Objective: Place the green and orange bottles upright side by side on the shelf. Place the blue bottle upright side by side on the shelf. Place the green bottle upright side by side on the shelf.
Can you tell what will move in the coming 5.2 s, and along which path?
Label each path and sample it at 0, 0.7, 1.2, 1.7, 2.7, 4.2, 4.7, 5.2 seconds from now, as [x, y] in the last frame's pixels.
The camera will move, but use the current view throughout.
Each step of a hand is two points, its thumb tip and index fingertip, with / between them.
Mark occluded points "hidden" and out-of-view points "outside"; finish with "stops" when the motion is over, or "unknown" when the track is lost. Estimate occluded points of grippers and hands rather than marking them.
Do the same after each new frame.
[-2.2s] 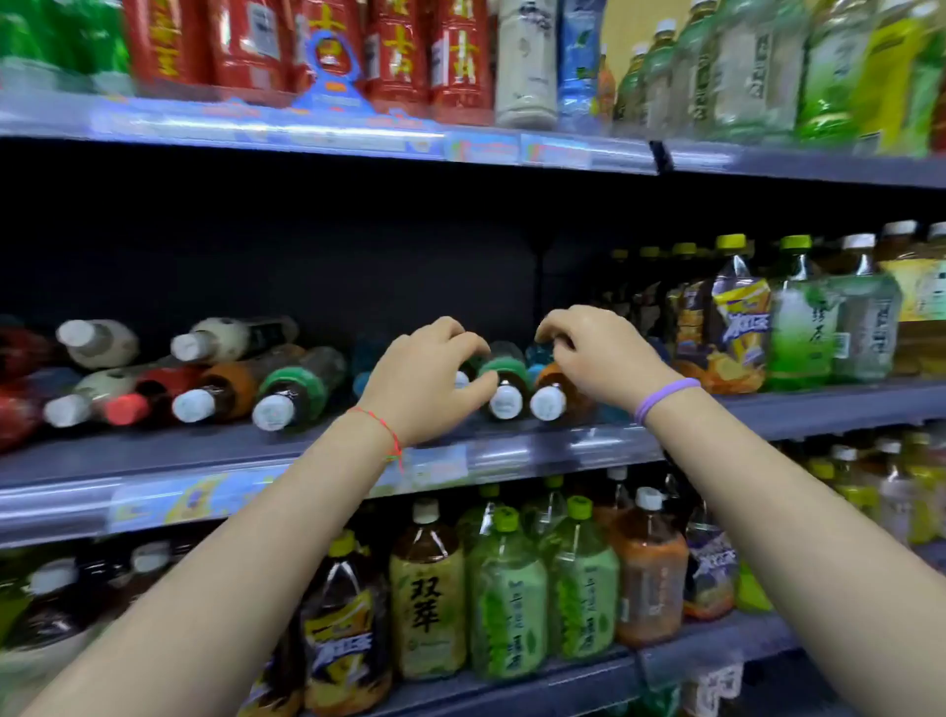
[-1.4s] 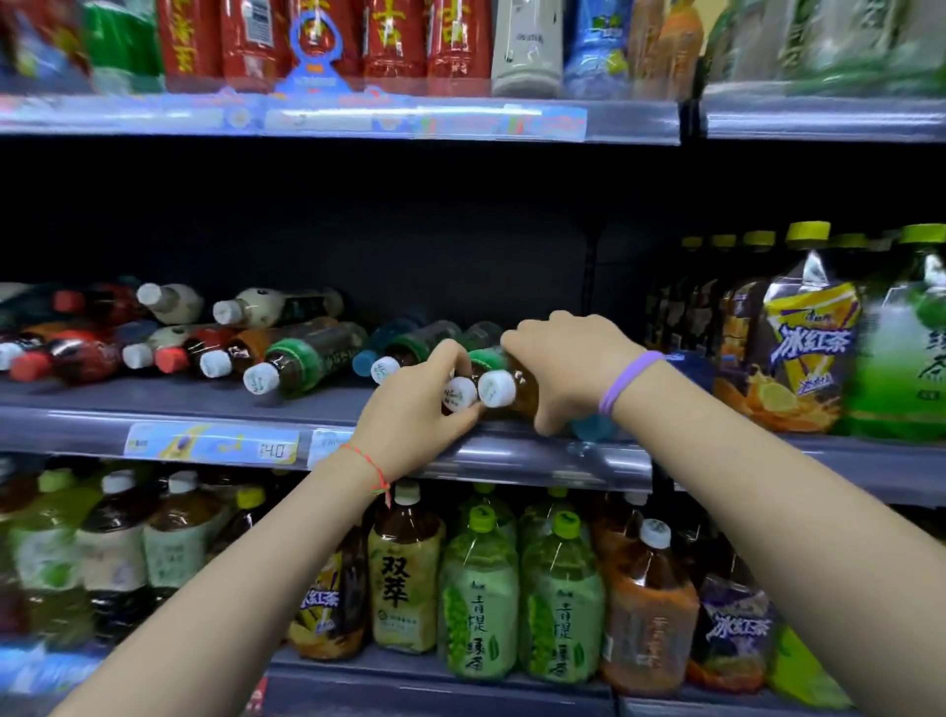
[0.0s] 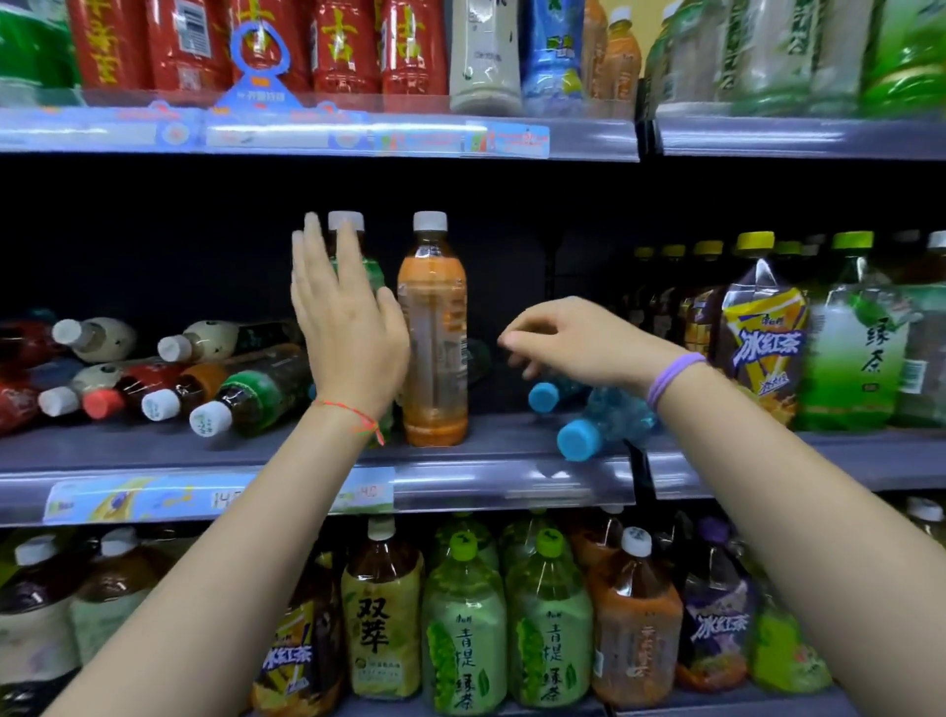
green-label jasmine tea bottle: [358, 281] [366, 335] [366, 335] [366, 335] [370, 326] [526, 315] stops
orange-label tea bottle: [432, 337] [432, 337] [432, 337] [432, 337] [442, 319] hidden hidden hidden
blue soda bottle: [557, 392] [583, 364] [568, 329] [537, 339] [606, 322] stops
blue soda bottle: [609, 421] [630, 412] [632, 324] [630, 317] [565, 275] stops
green-label jasmine tea bottle: [452, 358] [452, 358] hidden hidden hidden [456, 389] [445, 325] [432, 331]
left hand: [380, 286]/[344, 223] [556, 404]/[565, 387] [588, 215]/[541, 212] [564, 269]/[530, 280] [377, 314]/[355, 310] [343, 307]/[326, 279] [378, 249]/[364, 246] [368, 319]/[336, 273]
right hand: [507, 335]/[499, 348] [644, 413]/[589, 367] [599, 327]/[641, 286] [601, 352]/[652, 299] [443, 381]/[423, 330] [446, 380]/[433, 366] [412, 259]/[431, 263] [408, 232]/[430, 246]

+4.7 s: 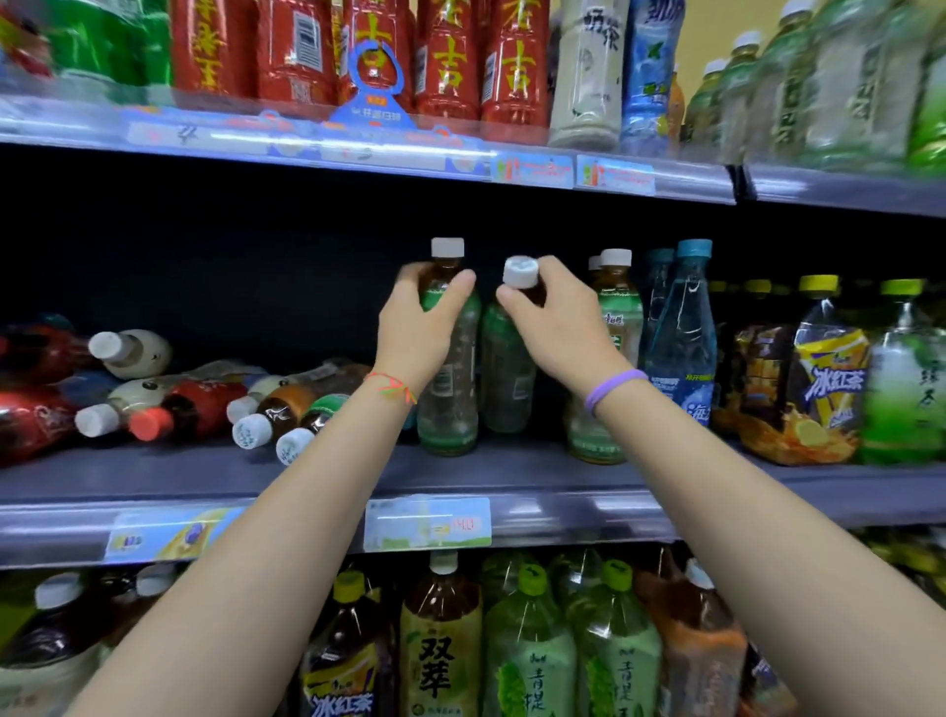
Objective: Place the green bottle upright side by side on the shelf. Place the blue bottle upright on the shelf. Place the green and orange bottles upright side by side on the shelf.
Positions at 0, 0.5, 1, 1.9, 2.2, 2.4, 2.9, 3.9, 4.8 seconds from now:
green-label jasmine tea bottle: [448, 355] [426, 356] [439, 357] [499, 314] stops
green-label jasmine tea bottle: [510, 352] [491, 357] [500, 360] [552, 344] stops
blue soda bottle: hidden hidden hidden [433, 404] [439, 370] [431, 359] [430, 350] hidden [401, 318]
green-label jasmine tea bottle: [310, 426] [310, 426] [310, 426] [310, 426] [325, 422] [336, 419] [366, 411] [394, 353] [433, 348]
orange-label tea bottle: [276, 414] [276, 414] [276, 414] [276, 414] [276, 414] [276, 414] [279, 412] [284, 410] [287, 357]
left hand: [469, 275]/[445, 270] [450, 345]/[409, 296] [465, 369]/[425, 380] [432, 417]/[443, 406] [459, 324]/[451, 282] [430, 306]/[419, 259] [375, 429]/[371, 386] [310, 444]/[296, 380] [327, 264]/[307, 265]
right hand: [503, 286]/[518, 291] [492, 259]/[506, 273] [493, 327]/[530, 284] [465, 425]/[460, 386] [416, 415]/[439, 340] [394, 395]/[440, 344] [427, 366]/[463, 306] [364, 335]/[407, 314] [424, 396]/[437, 383]

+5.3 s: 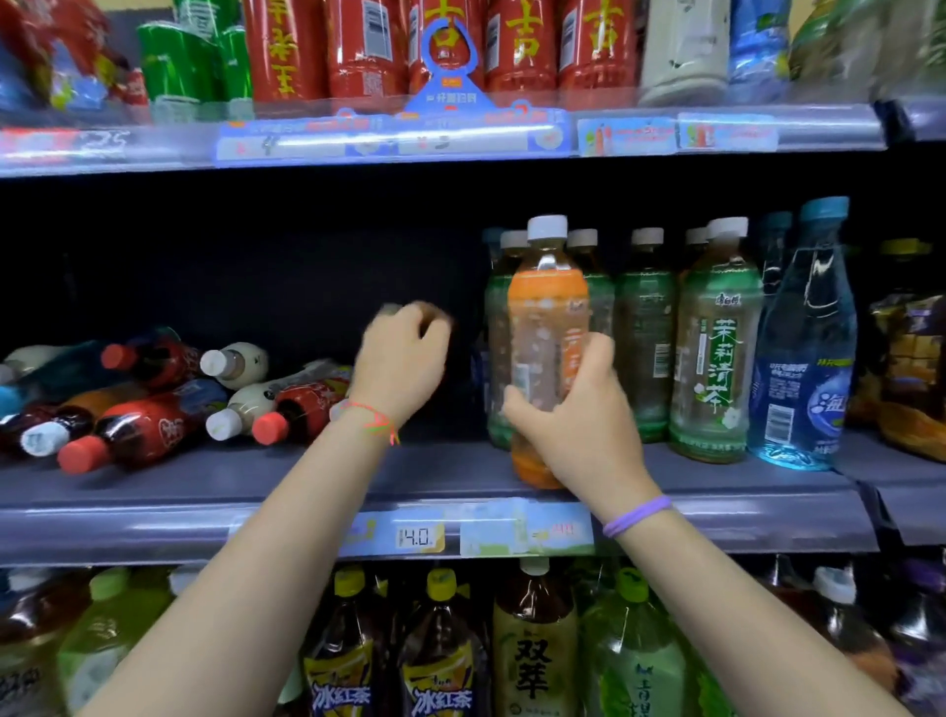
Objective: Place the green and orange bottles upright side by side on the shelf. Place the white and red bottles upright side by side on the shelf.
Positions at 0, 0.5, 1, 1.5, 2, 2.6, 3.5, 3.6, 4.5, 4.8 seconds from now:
orange-label tea bottle: [547, 347] [588, 303] [580, 356] stops
white milk tea bottle: hidden [404, 383] [390, 323] [474, 322] [491, 348] stops
red iced tea bottle: [300, 412] [300, 412] [300, 412] [300, 412] [398, 402] [378, 357] [375, 268] [370, 263] [389, 325] [389, 325]
white milk tea bottle: [248, 408] [248, 408] [248, 408] [248, 408] [316, 398] [213, 368] [299, 359] [317, 362] [386, 353] [386, 353]
white milk tea bottle: [236, 364] [236, 364] [236, 364] [236, 364] [236, 364] [236, 364] hidden hidden [271, 397] [234, 428]
left hand: [447, 318]/[445, 323] [396, 428]/[417, 414] [288, 245]/[306, 246] [408, 413]/[430, 393] [349, 429]/[367, 406] [271, 304]/[257, 286] [324, 336]/[320, 370] [333, 345]/[329, 376] [183, 422]/[201, 414] [147, 397]/[194, 413]
right hand: [504, 384]/[560, 345] [510, 380]/[521, 329] [353, 375]/[400, 344] [451, 351]/[475, 293] [388, 437]/[375, 422] [341, 243]/[374, 229] [360, 324]/[385, 273] [353, 318]/[378, 268] [274, 441]/[270, 428] [256, 398]/[220, 367]

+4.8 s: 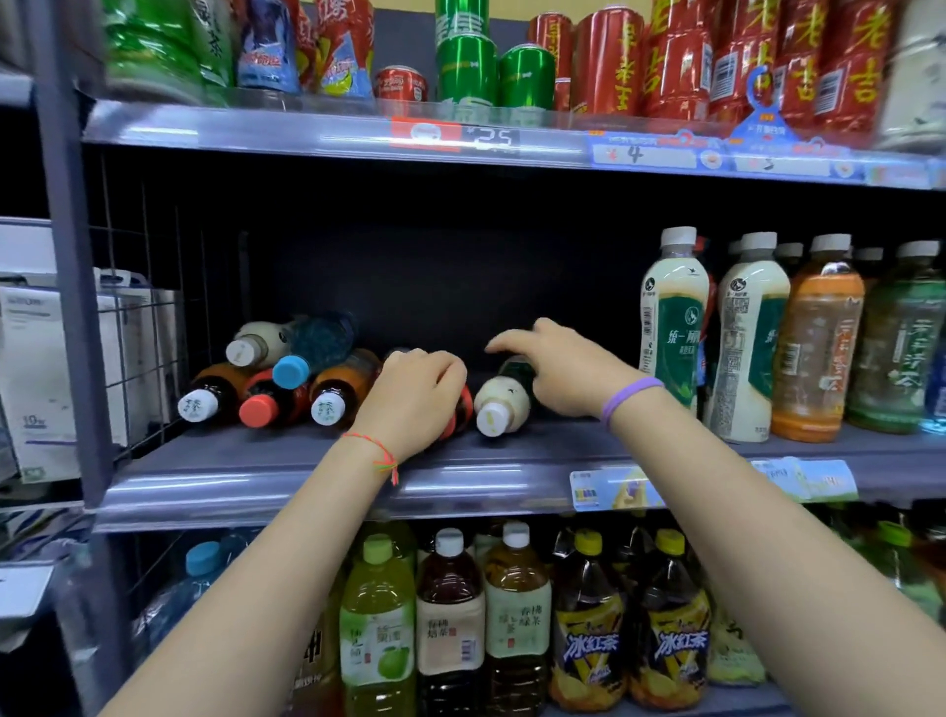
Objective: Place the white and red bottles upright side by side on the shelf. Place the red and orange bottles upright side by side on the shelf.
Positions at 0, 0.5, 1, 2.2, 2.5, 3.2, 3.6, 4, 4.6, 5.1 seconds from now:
white milk tea bottle: [504, 402] [513, 364] [558, 340] [601, 333] stops
red iced tea bottle: [455, 407] [444, 411] [493, 376] [549, 317] stops
red iced tea bottle: [407, 368] [407, 368] [407, 368] [407, 368] [407, 368] [382, 396] [373, 367] [406, 327] [384, 296] [384, 296]
orange-label tea bottle: [341, 390] [341, 390] [341, 390] [341, 390] [341, 390] [341, 390] [341, 390] [391, 389] [404, 407] [411, 329]
blue soda bottle: [315, 347] [315, 347] [315, 347] [315, 347] [307, 357] [297, 331] [291, 340] [314, 361] [314, 361] [337, 373]
left hand: [457, 369]/[468, 388] [415, 421]/[469, 375] [503, 412]/[500, 360] [517, 350]/[524, 356] [410, 357]/[403, 349] [348, 416]/[315, 380] [341, 414]/[305, 387] [384, 408]/[344, 411] [398, 394]/[348, 432] [361, 373]/[348, 423]
right hand: [541, 374]/[491, 346] [511, 384]/[509, 342] [529, 343]/[586, 292] [546, 421]/[557, 407] [460, 402]/[453, 384] [421, 376]/[382, 354] [402, 407]/[401, 351] [424, 330]/[468, 320] [432, 406]/[388, 369] [398, 333]/[420, 282]

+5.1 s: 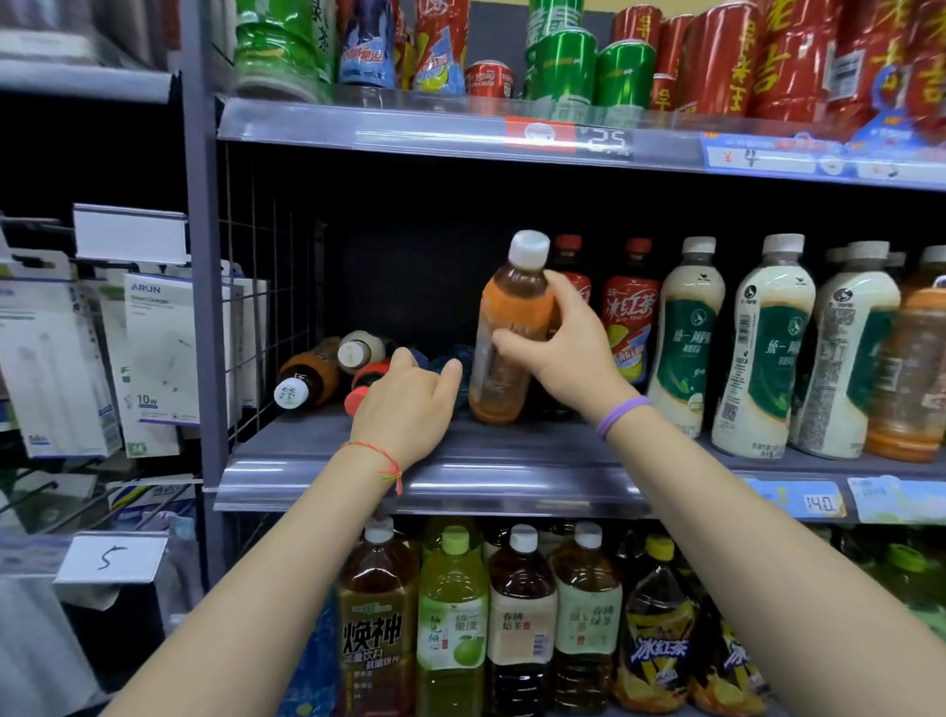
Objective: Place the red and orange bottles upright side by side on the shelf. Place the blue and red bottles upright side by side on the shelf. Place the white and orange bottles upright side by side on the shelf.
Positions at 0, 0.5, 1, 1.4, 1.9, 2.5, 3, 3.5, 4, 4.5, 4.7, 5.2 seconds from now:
orange-label tea bottle: [511, 328] [614, 322] [624, 337] stops
blue soda bottle: [451, 370] [471, 377] [487, 327] [549, 329] [561, 332] stops
red iced tea bottle: [365, 387] [365, 387] [394, 382] [422, 377] [457, 317] [463, 321] [415, 301] stops
white milk tea bottle: [361, 350] [361, 350] hidden hidden hidden [371, 355] [380, 361] [396, 325] [410, 327] [385, 318] stops
orange-label tea bottle: [307, 378] [307, 378] [307, 378] [307, 378] [307, 378] [307, 378] [307, 378] [315, 366] [322, 355] [348, 338] [340, 328] [328, 321]
left hand: [455, 368]/[439, 417] [450, 407]/[467, 398] [473, 299]/[451, 264] [407, 400]/[405, 352] [455, 273]/[445, 243] [397, 399]/[380, 379] [389, 400]/[402, 399] [336, 322]/[344, 300] [322, 401]/[339, 390] [343, 249]/[331, 223] [338, 264]/[302, 173] [364, 359]/[336, 259]
right hand: [499, 331]/[521, 281] [584, 326]/[632, 264] [458, 359]/[487, 310] [536, 336]/[585, 282] [427, 394]/[452, 329] [476, 364]/[482, 351] [416, 394]/[417, 370] [373, 320]/[432, 309] [402, 337]/[467, 369] [295, 376]/[336, 314] [307, 343]/[350, 316] [412, 353]/[447, 348]

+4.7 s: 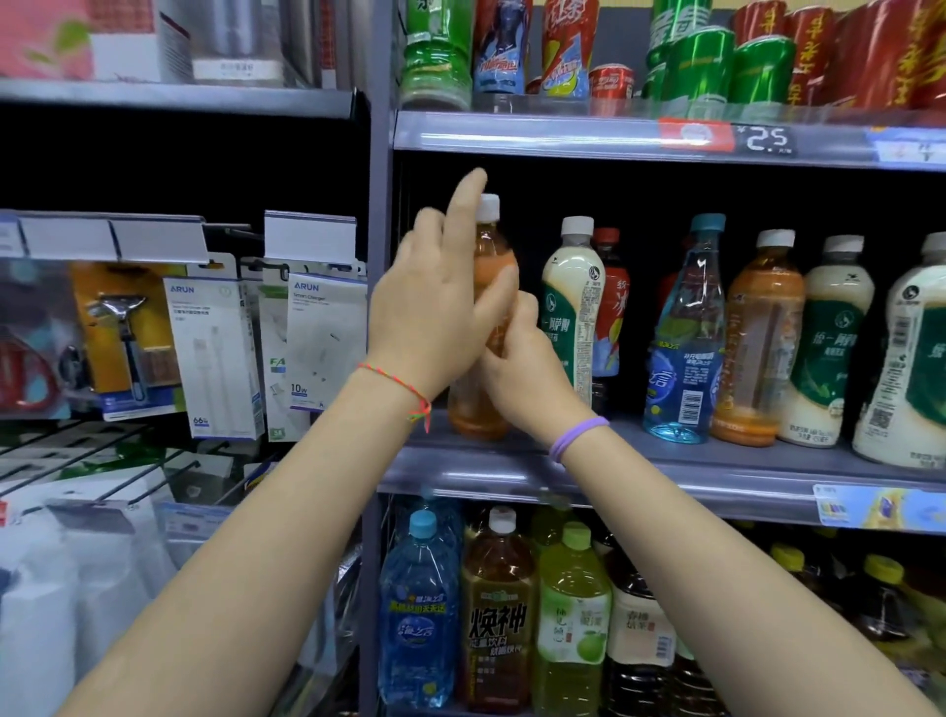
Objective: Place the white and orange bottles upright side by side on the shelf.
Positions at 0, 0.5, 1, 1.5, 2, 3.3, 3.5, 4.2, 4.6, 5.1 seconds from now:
orange-label tea bottle: [758, 340] [758, 340] [758, 340] [758, 340] [755, 333] [502, 327] [478, 324] stops
white milk tea bottle: [571, 308] [571, 308] [528, 323] [527, 324] [624, 328] [622, 319] stops
orange-label tea bottle: [485, 322] [463, 316] [463, 300] [430, 287] [427, 324] [441, 297] [426, 286] hidden hidden hidden
left hand: [503, 261]/[475, 175] [500, 353]/[482, 257] [486, 366]/[458, 279] [474, 367]/[496, 314] [612, 390]/[592, 363] [461, 379]/[454, 317] [488, 363]/[489, 330] [943, 401]/outside outside outside
right hand: [457, 336]/[493, 311] [552, 347]/[584, 343] [505, 379]/[550, 379] [497, 360]/[535, 356] [751, 320]/[801, 301] [496, 324]/[519, 334] [532, 330]/[531, 322] outside outside outside

